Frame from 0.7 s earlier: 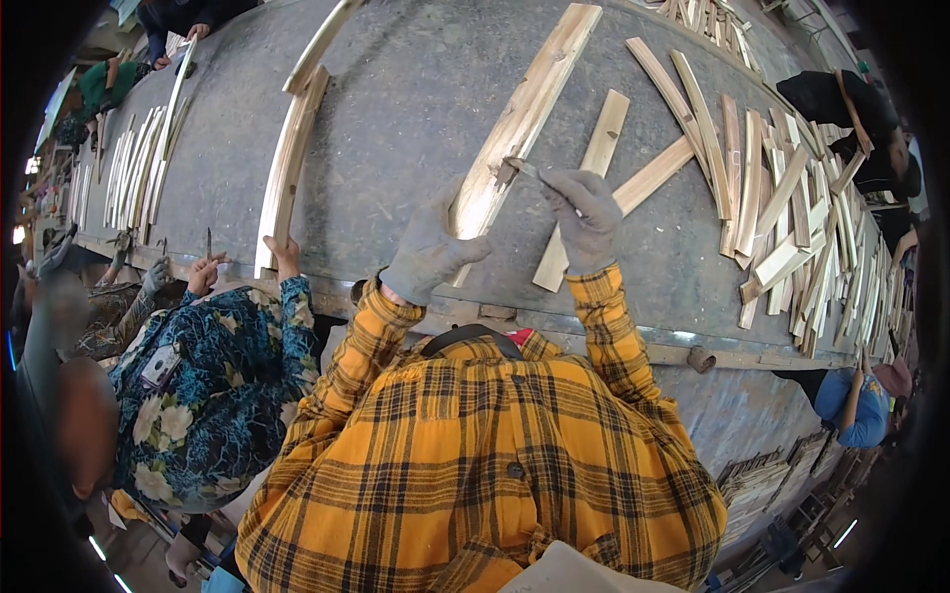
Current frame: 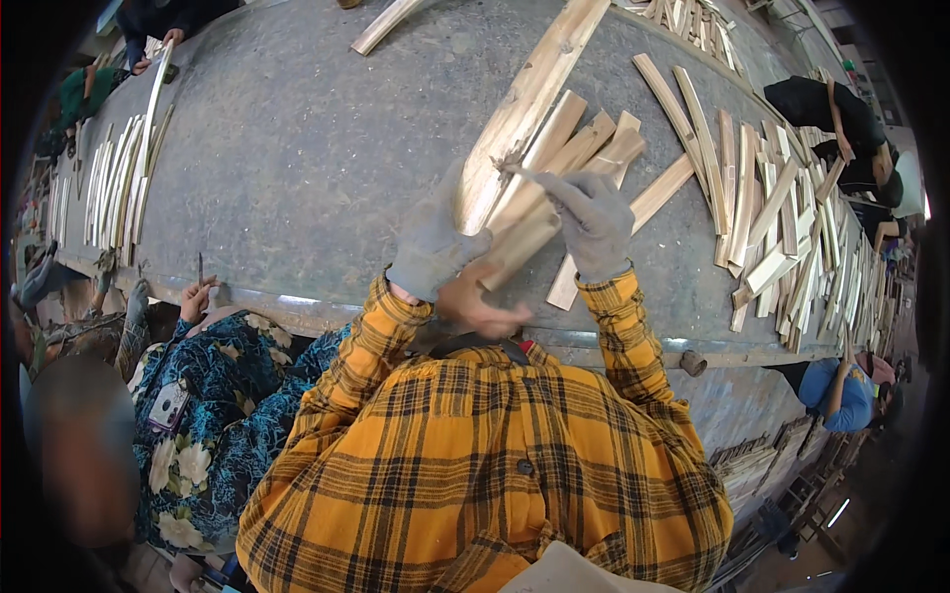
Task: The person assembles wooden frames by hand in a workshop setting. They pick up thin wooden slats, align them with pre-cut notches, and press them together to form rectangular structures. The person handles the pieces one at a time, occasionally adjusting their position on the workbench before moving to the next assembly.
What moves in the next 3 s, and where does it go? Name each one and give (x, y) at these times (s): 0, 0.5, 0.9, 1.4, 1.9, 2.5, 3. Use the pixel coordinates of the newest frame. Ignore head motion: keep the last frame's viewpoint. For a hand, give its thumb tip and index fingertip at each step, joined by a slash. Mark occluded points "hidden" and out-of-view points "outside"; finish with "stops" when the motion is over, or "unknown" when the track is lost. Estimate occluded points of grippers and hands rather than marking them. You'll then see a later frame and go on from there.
wide pale wooden slat with knot: (531, 104) (396, 36) (286, 9) outside (315, 4) (336, 35) hidden
small metal putty knife: (520, 170) (524, 188) (520, 194) (524, 186) (518, 185) (609, 288) hidden
light wooden slat with dark spot: (552, 170) (552, 170) (552, 170) (552, 170) (552, 170) (580, 236) (605, 250)
left hand: (490, 234)/(462, 166) (437, 183)/(404, 138) (323, 73)/(305, 65) (312, 41)/(299, 40) (325, 59)/(298, 55) (527, 275)/(511, 235) (541, 292)/(526, 255)
right hand: (559, 199)/(548, 176) (548, 206)/(545, 191) (520, 202)/(518, 187) (523, 191)/(521, 181) (532, 198)/(529, 194) (600, 291)/(610, 286) (579, 253)/(618, 234)

